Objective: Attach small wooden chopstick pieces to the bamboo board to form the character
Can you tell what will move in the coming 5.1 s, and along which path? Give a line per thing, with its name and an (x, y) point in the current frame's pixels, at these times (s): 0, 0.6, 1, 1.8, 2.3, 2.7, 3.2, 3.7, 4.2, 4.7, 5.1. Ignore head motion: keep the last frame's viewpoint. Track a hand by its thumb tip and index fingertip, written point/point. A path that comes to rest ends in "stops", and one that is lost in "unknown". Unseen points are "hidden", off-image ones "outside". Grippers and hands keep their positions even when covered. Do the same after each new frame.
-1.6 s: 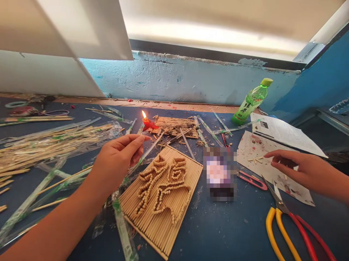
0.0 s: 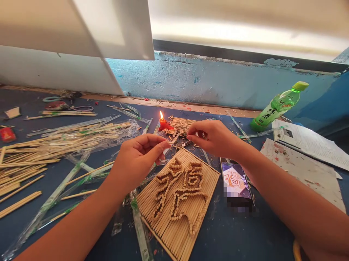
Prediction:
translucent glue stick: (204, 152) (202, 142) (191, 129) (175, 121) (175, 120) (176, 120) (179, 121) (197, 143) (191, 147) (198, 140) (206, 142)
small wooden chopstick piece: (171, 144) (169, 142) (168, 139) (165, 137) (165, 137) (165, 137) (165, 137) (172, 143) stops
left hand: (171, 146)/(168, 145) (170, 145)/(167, 144) (169, 144)/(166, 142) (163, 137)/(162, 142) (164, 137)/(162, 143) (164, 137)/(163, 143) (164, 137)/(163, 146) (172, 144)/(168, 144) (173, 145)/(171, 144) (173, 145)/(172, 146) (174, 145)/(173, 148)
right hand: (189, 139)/(189, 142) (203, 145)/(205, 142) (196, 129)/(194, 131) (181, 123)/(177, 125) (182, 123)/(179, 127) (182, 123)/(180, 128) (185, 124)/(183, 129) (204, 148)/(198, 150) (200, 154)/(194, 155) (203, 146)/(198, 148) (204, 148)/(207, 147)

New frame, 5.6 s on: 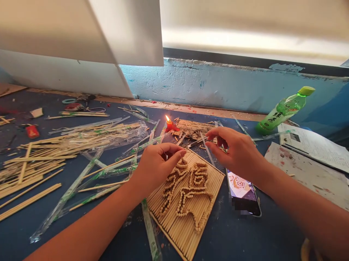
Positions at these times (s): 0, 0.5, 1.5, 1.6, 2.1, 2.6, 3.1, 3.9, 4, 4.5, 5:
small wooden chopstick piece: (186, 150) (186, 149) (190, 148) (198, 157) (196, 199) (193, 199) (192, 198) (192, 199) (192, 199) (192, 199) (190, 195)
right hand: (208, 145)/(207, 140) (188, 152)/(187, 150) (199, 152)/(194, 153) (204, 159)/(201, 158) (202, 200)/(197, 203) (198, 202)/(195, 204) (197, 203)/(194, 203) (195, 202)/(194, 202) (195, 201)/(194, 203) (196, 201)/(195, 203) (204, 192)/(200, 188)

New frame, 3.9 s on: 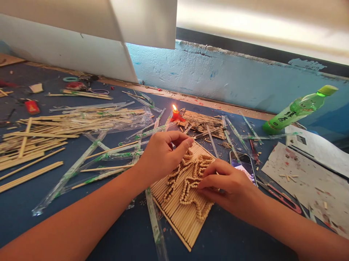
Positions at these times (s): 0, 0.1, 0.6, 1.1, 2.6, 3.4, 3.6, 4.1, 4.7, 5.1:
translucent glue stick: (212, 142) (212, 142) (212, 142) (212, 142) (212, 142) (212, 142) (212, 142) (212, 142) (215, 127) (189, 111)
small wooden chopstick piece: hidden hidden hidden hidden (321, 192) (245, 170) (218, 164) (203, 155) (189, 134) (183, 128)
left hand: (194, 142)/(192, 148) (194, 142)/(192, 148) (194, 141)/(192, 148) (196, 143)/(193, 148) (196, 144)/(192, 148) (203, 154)/(201, 154) (211, 167)/(214, 163) (201, 149)/(200, 143) (190, 130)/(186, 132) (185, 128)/(181, 130)
right hand: (201, 191)/(200, 192) (200, 191)/(199, 192) (201, 191)/(200, 193) (212, 183)/(208, 179) (321, 198)/(325, 199) (255, 175)/(251, 172) (229, 168)/(226, 167) (214, 136)/(218, 138) (214, 129)/(213, 130) (190, 115)/(192, 116)

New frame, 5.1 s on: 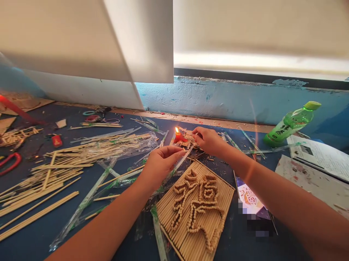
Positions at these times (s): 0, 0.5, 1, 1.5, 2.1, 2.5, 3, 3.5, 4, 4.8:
translucent glue stick: (190, 133) (188, 133) (188, 134) (189, 134) (190, 135) (189, 135) (198, 143) (204, 157) (203, 158) (211, 157)
right hand: (192, 136)/(193, 137) (191, 139)/(191, 136) (191, 140)/(191, 136) (191, 140)/(192, 137) (192, 140)/(192, 137) (191, 140)/(192, 138) (200, 143)/(199, 152) (208, 161)/(204, 166) (207, 162)/(204, 166) (212, 162)/(212, 165)

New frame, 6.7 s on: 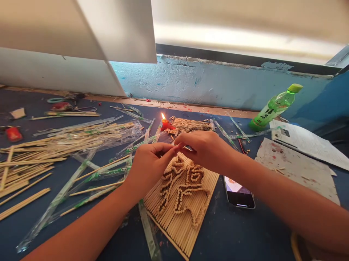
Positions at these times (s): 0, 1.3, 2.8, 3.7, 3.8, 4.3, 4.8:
small wooden chopstick piece: (179, 146) (184, 147) (190, 198) stops
right hand: (182, 148)/(179, 148) (194, 153)/(187, 153) (198, 200)/(189, 202) (199, 199)/(190, 201) (200, 199)/(192, 200) (199, 199)/(191, 202) (201, 200)/(192, 203)

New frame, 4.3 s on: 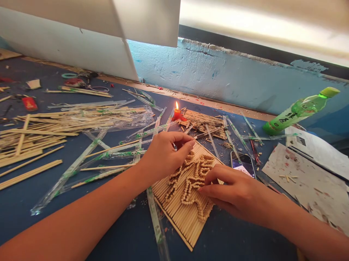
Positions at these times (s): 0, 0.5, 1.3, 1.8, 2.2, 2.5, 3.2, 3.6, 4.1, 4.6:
translucent glue stick: (213, 141) (213, 141) (213, 141) (213, 141) (213, 141) (213, 141) (213, 141) (219, 133) (206, 113) (193, 112)
small wooden chopstick piece: hidden hidden hidden (288, 179) (304, 178) (244, 157) (199, 140) (198, 139) (195, 136) (191, 134)
left hand: (195, 144)/(196, 148) (195, 144)/(196, 149) (196, 147)/(191, 146) (198, 145)/(193, 146) (197, 147)/(193, 146) (208, 156)/(207, 150) (199, 145)/(195, 142) (199, 142)/(193, 140) (197, 138)/(192, 137) (193, 135)/(190, 134)
right hand: (210, 194)/(201, 195) (211, 194)/(201, 197) (333, 199)/(319, 192) (291, 181)/(287, 179) (297, 180)/(294, 181) (251, 163)/(252, 161) (214, 146)/(218, 144) (222, 137)/(222, 138) (215, 120)/(210, 118) (202, 118)/(196, 117)

